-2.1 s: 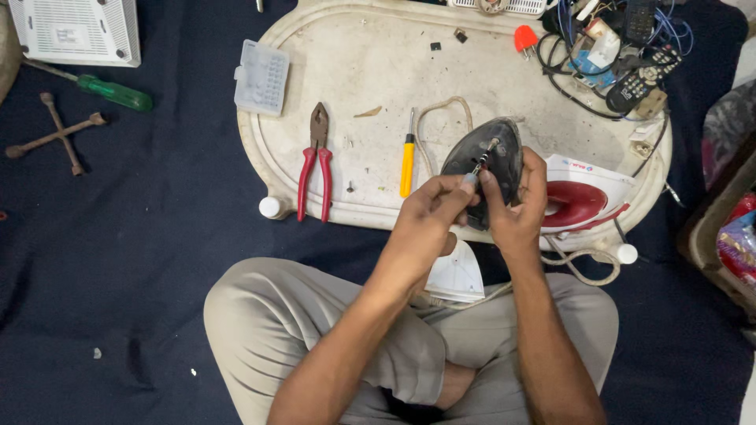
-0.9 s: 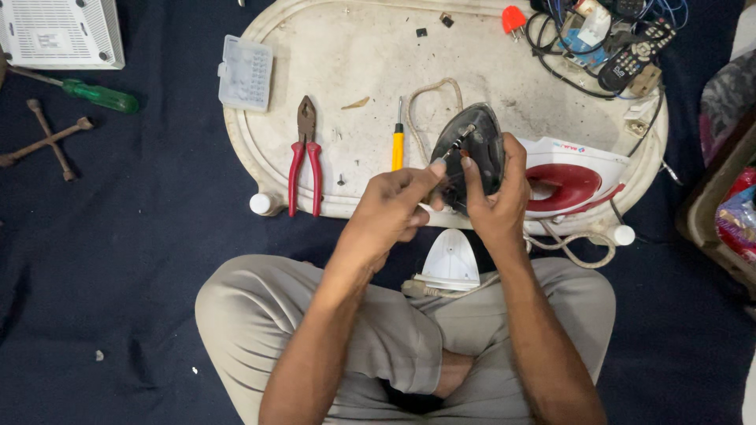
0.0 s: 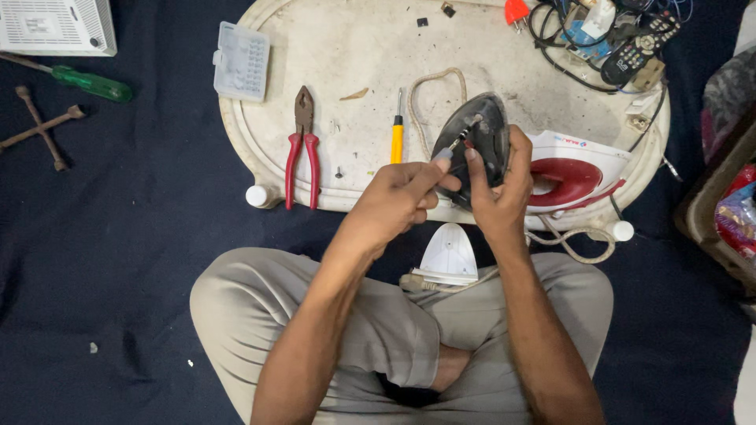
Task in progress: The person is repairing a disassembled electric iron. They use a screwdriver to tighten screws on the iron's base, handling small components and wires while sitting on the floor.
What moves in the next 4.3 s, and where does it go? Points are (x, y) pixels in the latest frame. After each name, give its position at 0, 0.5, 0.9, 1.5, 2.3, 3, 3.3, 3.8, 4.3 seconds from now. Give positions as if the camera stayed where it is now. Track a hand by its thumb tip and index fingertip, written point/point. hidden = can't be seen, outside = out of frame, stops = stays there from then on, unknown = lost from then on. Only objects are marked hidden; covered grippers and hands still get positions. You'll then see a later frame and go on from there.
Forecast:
dark grey iron base plate: (474, 144) (476, 144) (482, 140) (477, 143) (464, 139) (469, 135) (474, 138) (459, 143) (457, 144)
light green and grey screwdriver: (443, 157) (447, 149) (454, 152) (450, 162) (452, 154) (479, 166) (487, 159) (478, 175) (455, 177)
left hand: (445, 160)/(455, 190) (450, 166)/(421, 171) (457, 157)/(446, 147) (440, 165)/(461, 181) (469, 172)/(439, 168) (500, 200)/(461, 175) (501, 181)/(474, 160) (480, 197)/(473, 184) (451, 197)/(448, 163)
right hand: (472, 154)/(503, 126) (474, 154)/(508, 125) (479, 150)/(511, 124) (476, 151)/(507, 125) (463, 151)/(485, 121) (467, 148)/(490, 120) (470, 147)/(495, 117) (452, 149)/(479, 122) (451, 148)/(479, 122)

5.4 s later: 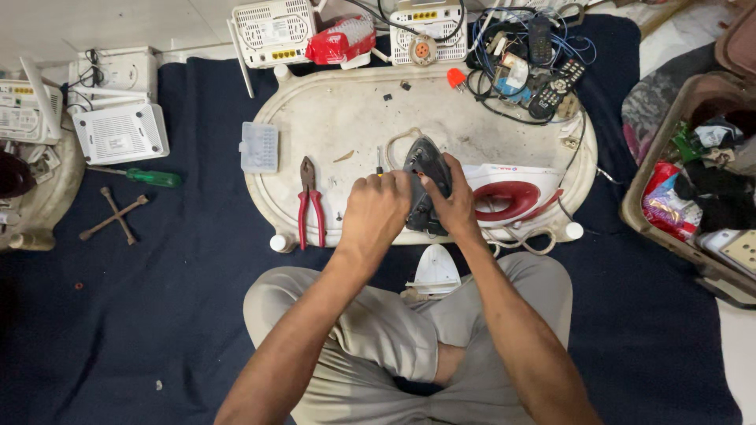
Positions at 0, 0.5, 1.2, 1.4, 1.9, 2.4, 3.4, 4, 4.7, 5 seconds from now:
light green and grey screwdriver: (409, 177) (411, 171) (409, 178) (402, 177) (409, 180) (411, 178) (408, 183) (403, 188) (407, 193) (407, 193)
left hand: (396, 192)/(392, 182) (435, 178)/(405, 163) (412, 188)/(405, 165) (414, 177)/(403, 158) (422, 171)/(414, 153) (403, 175)/(401, 154) (415, 139)/(412, 158) (414, 159)/(421, 156) (412, 155)/(421, 150) (413, 153)/(419, 153)
right hand: (425, 181)/(445, 156) (421, 179)/(435, 156) (416, 172)/(432, 143) (414, 173)/(434, 140) (416, 170)/(411, 145) (418, 165)/(415, 143) (419, 165)/(423, 148) (417, 168)/(419, 145) (427, 169)/(434, 145) (426, 185)/(432, 173)

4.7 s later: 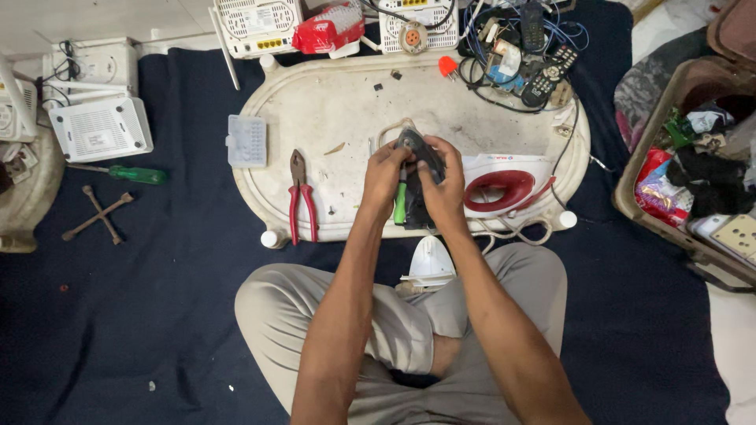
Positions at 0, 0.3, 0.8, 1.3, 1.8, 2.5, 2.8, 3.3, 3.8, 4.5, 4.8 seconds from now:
light green and grey screwdriver: (402, 189) (401, 189) (398, 193) (412, 189) (416, 193) (417, 183) (423, 187) (420, 189) (426, 192) (427, 195) (423, 187)
left hand: (406, 149)/(414, 144) (406, 147)/(413, 148) (403, 149)/(406, 155) (391, 144)/(397, 138) (394, 141)/(400, 136) (397, 145)/(405, 137) (398, 149)/(408, 142) (396, 148)/(402, 139) (398, 148)/(407, 141) (402, 150)/(410, 140) (404, 150)/(411, 140)
right hand: (421, 164)/(428, 139) (420, 180)/(427, 167) (402, 190)/(412, 182) (411, 174)/(408, 186) (416, 183)/(418, 194) (415, 186)/(428, 194) (423, 181)/(426, 193) (410, 188)/(421, 200) (429, 182)/(424, 198) (417, 186)/(424, 196) (424, 188)/(418, 204)

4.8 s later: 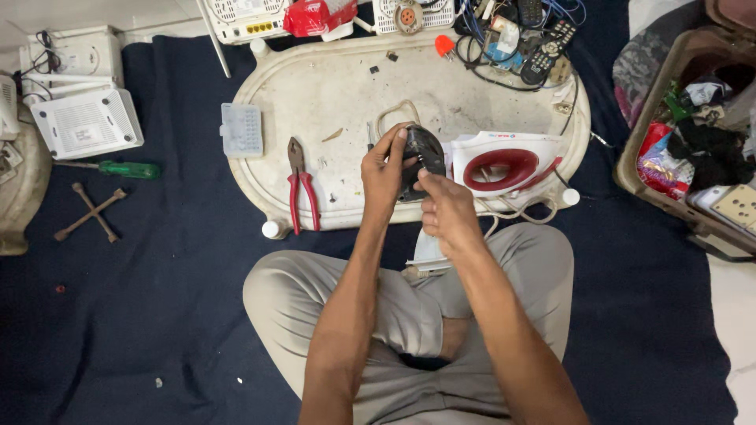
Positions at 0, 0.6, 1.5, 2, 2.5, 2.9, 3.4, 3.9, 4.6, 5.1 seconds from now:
light green and grey screwdriver: (424, 172) (424, 174) (431, 181) (425, 183) (424, 172) (426, 181) (430, 186) (425, 172) (449, 182) (447, 161)
left hand: (402, 134)/(409, 124) (400, 134)/(408, 124) (402, 135)/(408, 124) (406, 130)/(419, 127) (410, 130)/(421, 126) (409, 130)/(420, 125) (409, 132)/(421, 127) (406, 131)/(423, 125) (419, 146)/(411, 117) (418, 156)/(414, 129)
right hand: (424, 173)/(419, 190) (420, 172)/(427, 183) (418, 174)/(423, 179) (418, 180)/(420, 192) (423, 173)/(419, 192) (414, 177)/(419, 184) (421, 176)/(426, 186) (421, 173)/(417, 191) (437, 175)/(436, 185) (428, 161)/(441, 143)

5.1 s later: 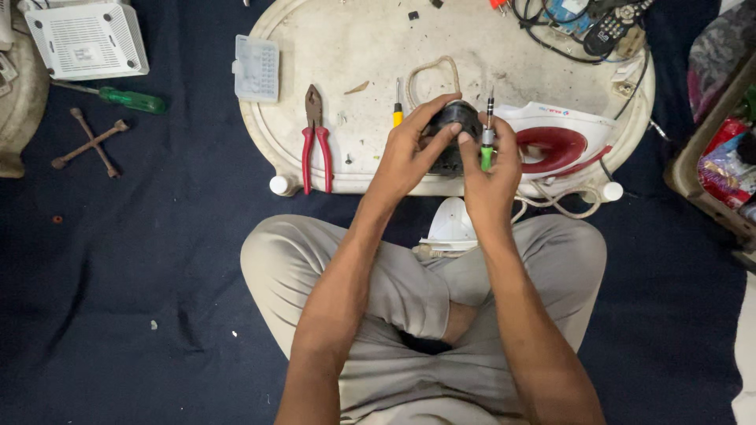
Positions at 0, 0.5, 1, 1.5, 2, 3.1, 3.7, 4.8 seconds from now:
dark grey iron base plate: (454, 136) (457, 128) (449, 126) (448, 120) (449, 116) (439, 121) stops
light green and grey screwdriver: (488, 139) (486, 126) (483, 137) (485, 138) (485, 139) (484, 157) (485, 160) (460, 158)
left hand: (456, 130)/(455, 96) (457, 123)/(451, 80) (435, 141)/(426, 109) (442, 138)/(415, 91) (446, 146)/(408, 107) (419, 138)/(418, 126) (420, 139)/(404, 126) (458, 159)/(454, 135)
right hand: (465, 136)/(484, 117) (463, 127)/(481, 104) (460, 137)/(485, 113) (467, 133)/(483, 119) (465, 138)/(488, 115) (471, 153)/(473, 143) (471, 157)/(469, 146) (465, 139)/(458, 133)

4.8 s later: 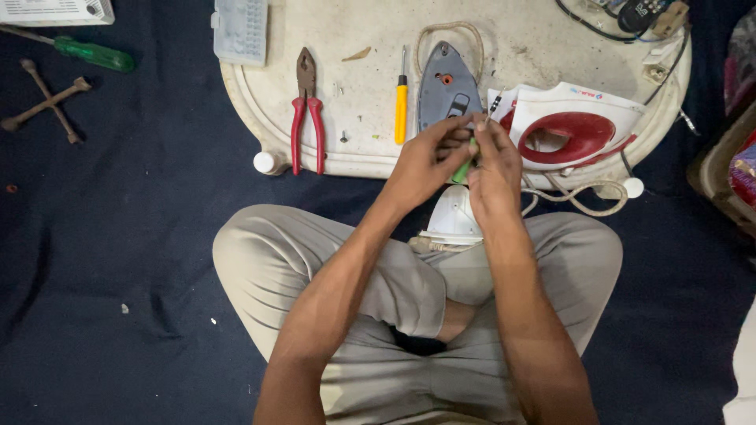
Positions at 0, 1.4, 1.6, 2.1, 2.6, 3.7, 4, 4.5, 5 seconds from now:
light green and grey screwdriver: (472, 148) (413, 107) (408, 105) (447, 120) (432, 118) (494, 111) (512, 114) (501, 113) (514, 111)
small dark screw: (344, 138) (344, 138) (344, 138) (344, 138) (344, 138) hidden hidden (475, 134) (482, 135)
left hand: (471, 149)/(469, 119) (420, 104)/(415, 107) (411, 97)/(411, 100) (455, 124)/(449, 115) (438, 114)/(431, 113) (374, 140)/(375, 133) (452, 147)/(449, 131) (467, 141)/(472, 132) (474, 151)/(482, 127)
right hand: (481, 125)/(473, 116) (483, 149)/(483, 123) (513, 142)/(513, 121) (477, 171)/(489, 141) (464, 158)/(483, 131) (491, 144)/(494, 137) (494, 144)/(501, 138) (486, 143)/(491, 134) (495, 136)/(505, 134)

